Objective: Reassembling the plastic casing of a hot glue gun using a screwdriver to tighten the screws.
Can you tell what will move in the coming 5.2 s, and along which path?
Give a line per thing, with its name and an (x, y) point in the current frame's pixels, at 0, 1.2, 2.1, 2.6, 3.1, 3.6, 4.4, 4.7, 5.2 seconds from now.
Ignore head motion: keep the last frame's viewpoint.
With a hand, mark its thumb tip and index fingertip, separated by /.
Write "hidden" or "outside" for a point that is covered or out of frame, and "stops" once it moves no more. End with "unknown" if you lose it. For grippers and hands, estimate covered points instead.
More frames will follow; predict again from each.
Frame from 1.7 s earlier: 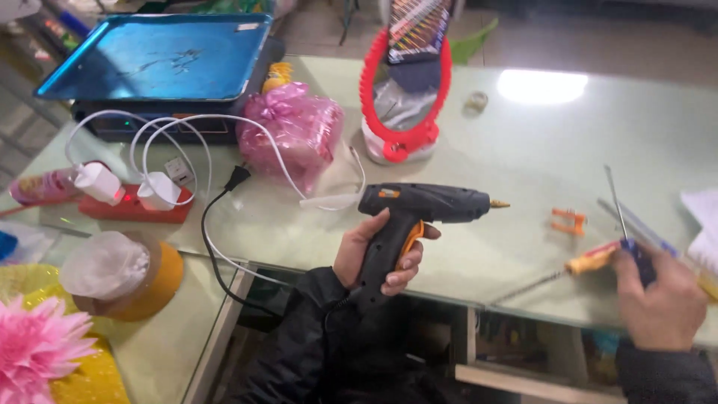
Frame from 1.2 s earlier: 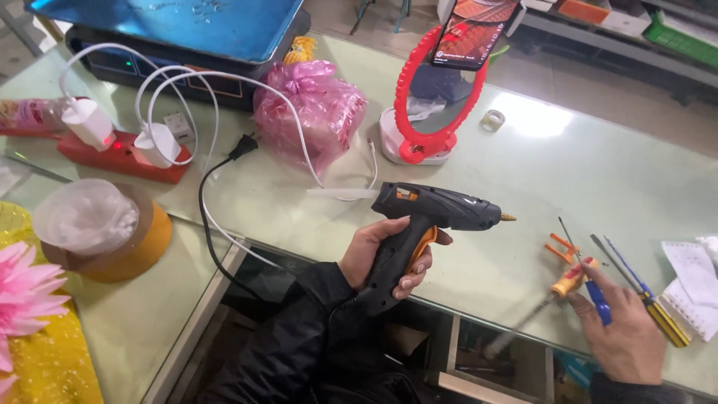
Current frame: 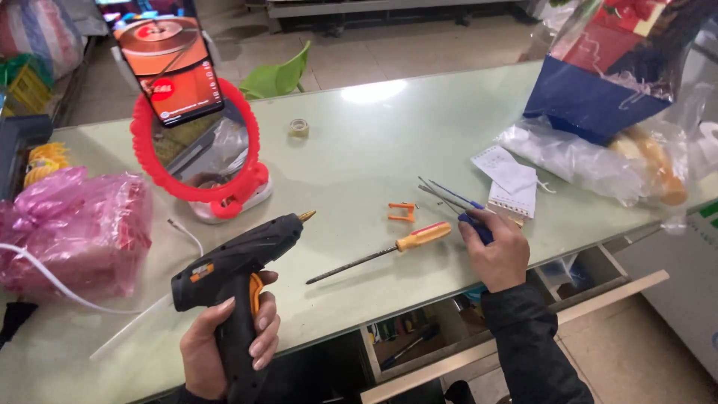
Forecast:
black hot glue gun: (233, 281) (244, 269) (249, 276) (243, 280) (243, 280) (261, 287) (254, 281) (243, 272) (243, 271)
long yellow and red screwdriver: (397, 246) (397, 246) (397, 246) (400, 252) (427, 362) (420, 366) (405, 349) (394, 341) (392, 313)
left hand: (232, 302)/(274, 279) (243, 293)/(281, 272) (249, 301)/(286, 280) (229, 294)/(285, 280) (202, 301)/(281, 275) (231, 309)/(295, 282) (258, 300)/(279, 264) (253, 285)/(274, 280) (268, 266)/(266, 245)
right hand: (462, 226)/(469, 213) (462, 228)/(470, 220) (468, 227)/(475, 217) (420, 256)/(418, 233) (459, 379)/(435, 339) (455, 390)/(432, 341) (440, 367)/(418, 323) (444, 344)/(421, 321) (431, 302)/(415, 295)

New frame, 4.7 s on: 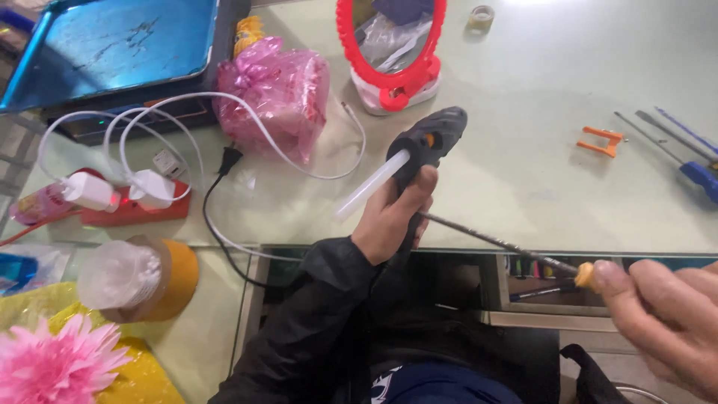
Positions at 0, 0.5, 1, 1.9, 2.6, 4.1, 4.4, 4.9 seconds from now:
black hot glue gun: (417, 157) (417, 156) (453, 135) (402, 119) (390, 113) (434, 123) (447, 119) (445, 115)
long yellow and red screwdriver: (579, 273) (583, 243) (615, 271) (588, 231) (564, 226) (587, 207) (571, 222) (563, 196)
left hand: (432, 170)/(439, 175) (453, 154)/(439, 137) (483, 160)/(458, 127) (433, 148)/(412, 103) (419, 131)/(404, 117) (464, 144)/(442, 123) (467, 147)/(445, 126) (454, 147)/(442, 123)
right hand: (631, 300)/(609, 266) (626, 250)/(609, 236) (640, 270)/(592, 256) (614, 258)/(606, 217) (571, 242)/(596, 225) (592, 194)/(597, 194) (571, 227)/(549, 212) (544, 190)/(563, 195)

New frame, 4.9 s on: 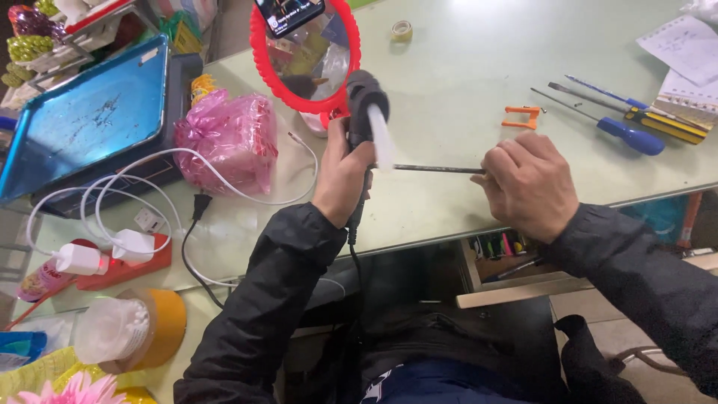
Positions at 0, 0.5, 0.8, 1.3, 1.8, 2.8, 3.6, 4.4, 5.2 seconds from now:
black hot glue gun: (361, 123) (362, 111) (367, 109) (341, 110) (345, 106) (358, 117) (362, 124) (352, 122) (353, 129)
long yellow and red screwdriver: (486, 172) (479, 164) (476, 162) (538, 150) (508, 255) (484, 262) (492, 270) (497, 199) (480, 178)
left hand: (373, 149)/(364, 131) (375, 147)/(365, 119) (382, 141)/(365, 117) (326, 141)/(375, 123) (330, 131)/(381, 111) (347, 141)/(384, 124) (368, 157)/(364, 193) (372, 144)/(362, 151) (378, 158)/(360, 131)
right hand: (477, 170)/(492, 170) (472, 165)/(463, 155) (475, 156)/(472, 158) (536, 148)/(509, 156) (528, 275)/(497, 218) (505, 287)/(470, 247) (512, 277)/(478, 294) (502, 197)/(496, 201) (472, 173)/(494, 182)

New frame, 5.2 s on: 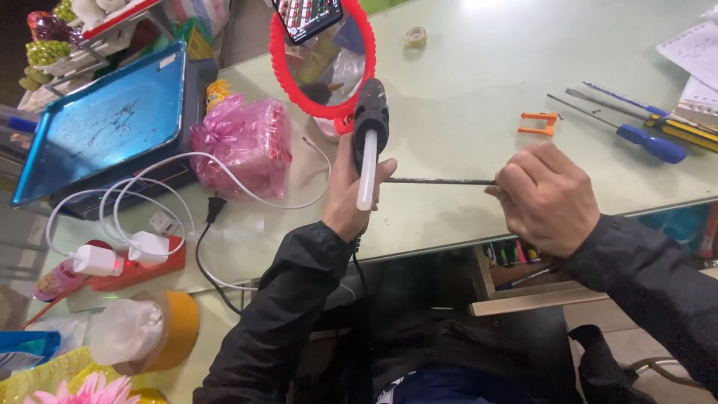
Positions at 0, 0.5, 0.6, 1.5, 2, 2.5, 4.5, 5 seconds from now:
black hot glue gun: (369, 132) (377, 132) (379, 130) (349, 137) (385, 130) (406, 123) (392, 153) (391, 154)
long yellow and red screwdriver: (497, 183) (495, 181) (494, 181) (543, 159) (539, 158) (615, 137) hidden hidden
left hand: (395, 161)/(377, 135) (403, 151)/(378, 128) (401, 152)/(377, 132) (347, 154)/(378, 147) (382, 171)/(370, 122) (383, 127)/(424, 136) (376, 171)/(388, 142) (376, 173)/(388, 143)
right hand: (489, 178)/(512, 186) (490, 186)/(485, 172) (488, 182)/(482, 177) (535, 163)/(541, 155) (538, 168)/(551, 151) (632, 150)/(628, 138) unknown

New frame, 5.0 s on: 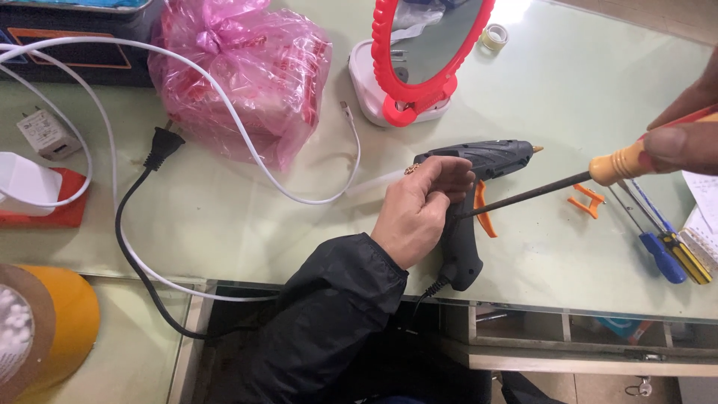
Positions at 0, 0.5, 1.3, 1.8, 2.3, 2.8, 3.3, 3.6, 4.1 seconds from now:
long yellow and red screwdriver: hidden (566, 170) (528, 161) (545, 160) (518, 169) (538, 179) (538, 167) (545, 171) hidden
left hand: (437, 196)/(469, 167) (436, 197)/(470, 170) (483, 205)/(494, 188) (495, 210)/(494, 192) (487, 210)/(500, 187) (494, 214)/(499, 197) (496, 208)/(505, 189) stops

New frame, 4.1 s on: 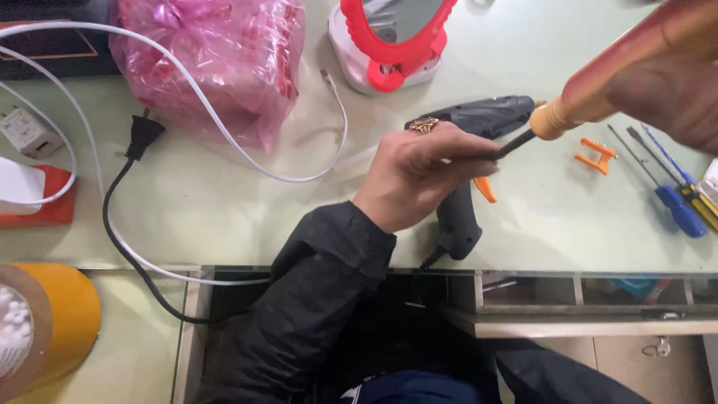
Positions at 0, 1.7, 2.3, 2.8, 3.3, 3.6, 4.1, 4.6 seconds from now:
long yellow and red screwdriver: hidden (545, 131) (548, 136) (575, 102) (599, 134) (589, 135) (542, 139) (542, 124)
left hand: (491, 171)/(499, 148) (506, 180)/(516, 154) (515, 177)/(520, 156) (508, 148)/(522, 120) (456, 221)/(434, 184) (453, 223)/(435, 183) (455, 223)/(437, 186) (460, 222)/(445, 182)

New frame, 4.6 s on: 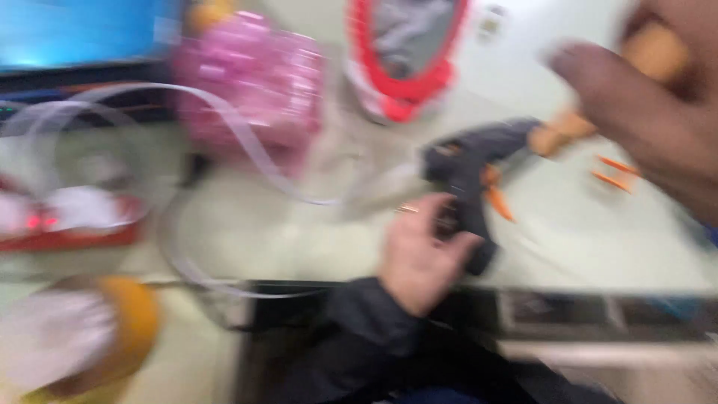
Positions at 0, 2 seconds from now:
black hot glue gun: (468, 166) (486, 178)
long yellow and red screwdriver: (538, 144) (544, 159)
left hand: (474, 238)/(458, 201) (506, 203)/(512, 187)
right hand: (556, 86)/(597, 111) (586, 149)/(610, 108)

